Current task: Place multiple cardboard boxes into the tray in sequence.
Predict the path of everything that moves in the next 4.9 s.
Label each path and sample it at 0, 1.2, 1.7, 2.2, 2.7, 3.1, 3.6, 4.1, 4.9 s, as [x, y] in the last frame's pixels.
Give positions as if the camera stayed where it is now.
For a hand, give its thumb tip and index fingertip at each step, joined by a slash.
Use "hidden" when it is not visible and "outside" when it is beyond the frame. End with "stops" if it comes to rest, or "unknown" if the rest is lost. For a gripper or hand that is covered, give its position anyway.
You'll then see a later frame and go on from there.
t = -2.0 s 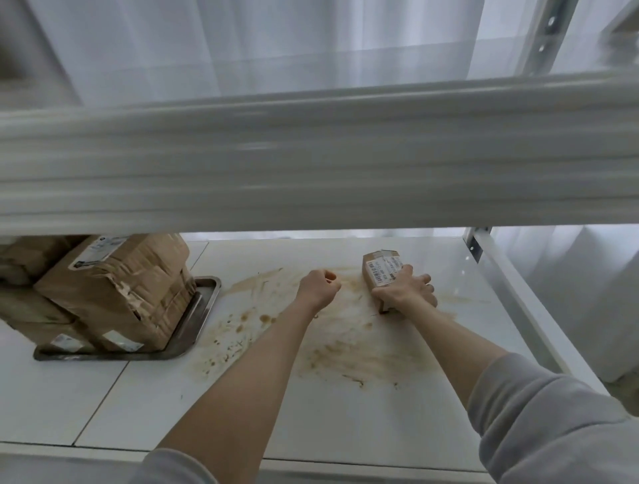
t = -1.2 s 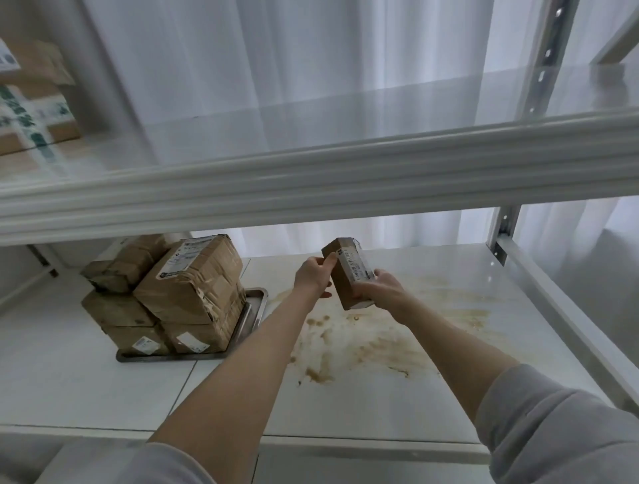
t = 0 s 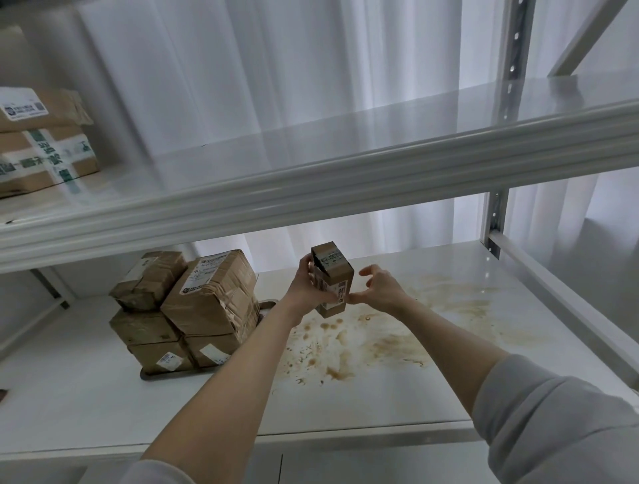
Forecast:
small labeled cardboard box: [332, 276] [316, 260] [319, 260] [299, 253] [218, 258] [199, 266] [203, 263] [196, 259] [196, 259]
left hand: [336, 301]/[319, 255] [304, 273]/[315, 270] [315, 277]/[321, 278] [290, 247]/[282, 244] [208, 242]/[202, 248] [167, 256]/[170, 252] [167, 258]/[174, 261] [135, 280]/[135, 279] [133, 371]/[131, 370]
right hand: [341, 298]/[360, 272] [317, 296]/[346, 262] [315, 288]/[348, 258] [296, 253]/[300, 263] [216, 243]/[226, 250] [183, 255]/[198, 271] [189, 256]/[198, 269] [234, 278]/[241, 287] [255, 337]/[257, 342]

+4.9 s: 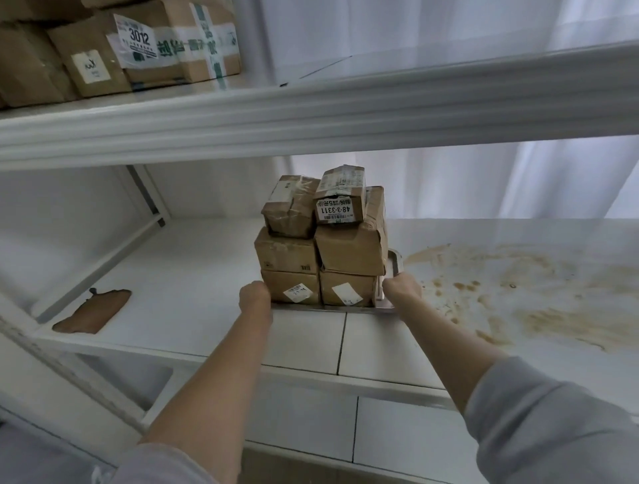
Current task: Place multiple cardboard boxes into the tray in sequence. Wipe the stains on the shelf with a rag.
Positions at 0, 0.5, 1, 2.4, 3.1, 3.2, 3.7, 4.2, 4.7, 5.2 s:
metal tray with stacked boxes: [329, 283] [314, 277] [308, 274] [314, 272] stops
brown rag: [94, 311] [94, 311] [94, 311] [102, 310] [205, 324] [229, 326] [363, 325] [351, 305] [353, 337] [414, 333]
left hand: [265, 296]/[258, 294] [240, 266]/[253, 275] [239, 256]/[254, 264] [101, 298]/[104, 297] [189, 306]/[195, 311] [217, 307]/[221, 312] [343, 317]/[333, 315] [326, 291]/[327, 290] [333, 324]/[340, 309] [419, 345]/[414, 339]
right hand: [389, 284]/[388, 290] [365, 279]/[369, 280] [351, 275]/[361, 274] [138, 298]/[138, 296] [204, 304]/[206, 311] [221, 298]/[224, 315] [361, 329]/[355, 311] [362, 310]/[358, 294] [365, 335]/[369, 315] [427, 347]/[427, 328]

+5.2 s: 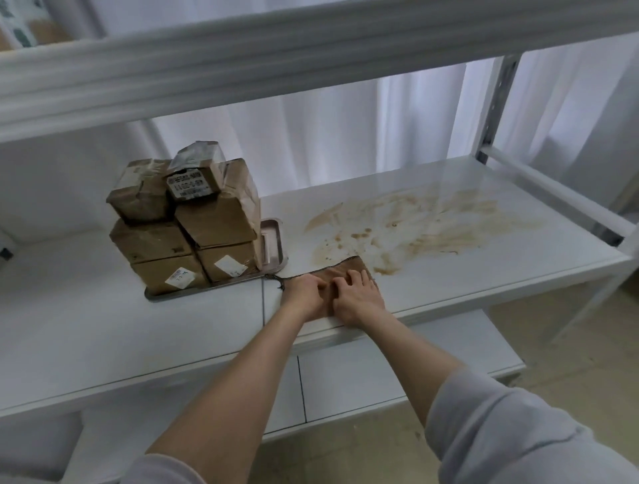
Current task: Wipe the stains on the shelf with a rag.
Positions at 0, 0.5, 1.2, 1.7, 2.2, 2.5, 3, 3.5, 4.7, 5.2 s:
brown rag: [327, 286] [458, 253] [503, 234] [506, 232] [500, 219] [444, 235] [502, 235] [411, 251] [368, 231] [348, 232]
left hand: [329, 292]/[326, 289] [465, 265]/[458, 254] [510, 251]/[506, 239] [511, 242]/[507, 233] [513, 237]/[501, 228] [444, 242]/[439, 236] [522, 252]/[510, 247] [411, 269]/[409, 263] [374, 245]/[361, 230] [352, 247]/[341, 234]
right hand: [337, 292]/[335, 278] [469, 260]/[462, 243] [514, 242]/[504, 226] [519, 239]/[511, 223] [512, 224]/[500, 212] [459, 241]/[440, 228] [513, 237]/[506, 231] [417, 260]/[413, 254] [382, 235]/[378, 234] [359, 235]/[358, 234]

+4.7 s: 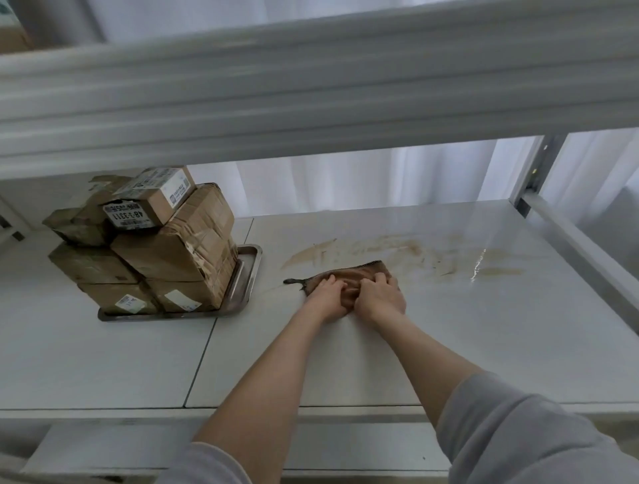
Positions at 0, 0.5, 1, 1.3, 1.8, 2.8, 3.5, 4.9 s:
brown rag: [348, 282] [327, 279] [276, 297] [331, 301] [345, 294] [375, 327] [261, 337] [488, 305]
left hand: [351, 302]/[343, 278] [325, 299]/[320, 279] [279, 334]/[276, 322] [340, 328]/[338, 320] [334, 316]/[338, 295] [366, 348]/[383, 333] [250, 369]/[256, 339] [489, 332]/[480, 309]
right hand: [362, 292]/[362, 287] [336, 286]/[339, 282] [284, 312]/[277, 304] [356, 312]/[349, 309] [350, 301]/[351, 291] [385, 326]/[397, 321] [257, 364]/[261, 343] [496, 318]/[500, 293]

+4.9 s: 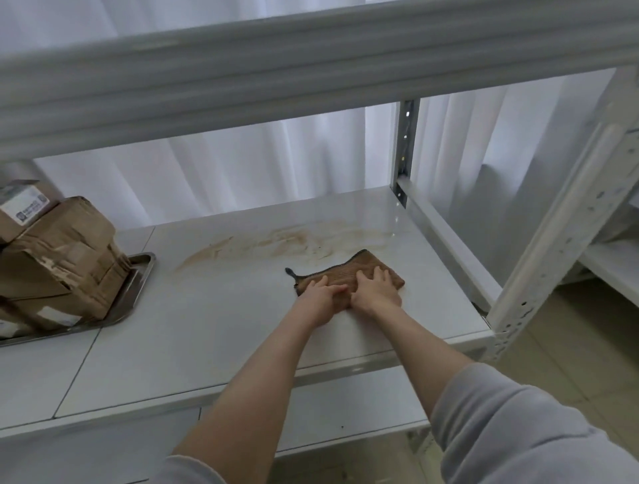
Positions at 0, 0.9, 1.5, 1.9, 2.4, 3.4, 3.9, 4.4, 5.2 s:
brown rag: [347, 278] [381, 266] [342, 254] [381, 243] [296, 255] [231, 273] [287, 284] [285, 321] [268, 307]
left hand: [345, 301]/[344, 283] [348, 285]/[366, 275] [330, 269]/[324, 270] [366, 262]/[370, 252] [289, 271]/[288, 272] [225, 291]/[228, 282] [270, 313]/[284, 301] [253, 320]/[246, 305] [273, 293]/[278, 285]
right hand: [351, 289]/[360, 268] [379, 265]/[396, 249] [335, 263]/[351, 246] [378, 247]/[398, 233] [292, 267]/[293, 254] [239, 285]/[238, 267] [297, 282]/[291, 271] [317, 296]/[320, 290] [281, 265]/[289, 287]

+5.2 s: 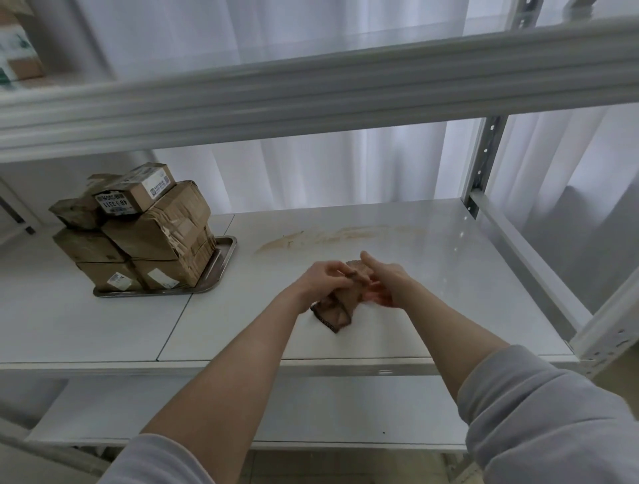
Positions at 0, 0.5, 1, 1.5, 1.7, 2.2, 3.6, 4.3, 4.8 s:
brown rag: [343, 296] [365, 290] [348, 284] [324, 280] [324, 283] [326, 307] [272, 278] [465, 280] [379, 294]
left hand: [351, 284]/[356, 277] [355, 271]/[359, 254] [339, 234]/[351, 234] [318, 247]/[301, 242] [314, 267]/[310, 269] [296, 281]/[299, 275] [281, 293]/[275, 269] [460, 299]/[469, 275] [379, 318]/[377, 290]
right hand: [359, 260]/[363, 281] [365, 249]/[360, 257] [375, 286]/[379, 261] [359, 263]/[355, 262] [354, 251]/[358, 253] [346, 268]/[349, 259] [277, 282]/[274, 266] [470, 284]/[476, 271] [379, 297]/[388, 275]

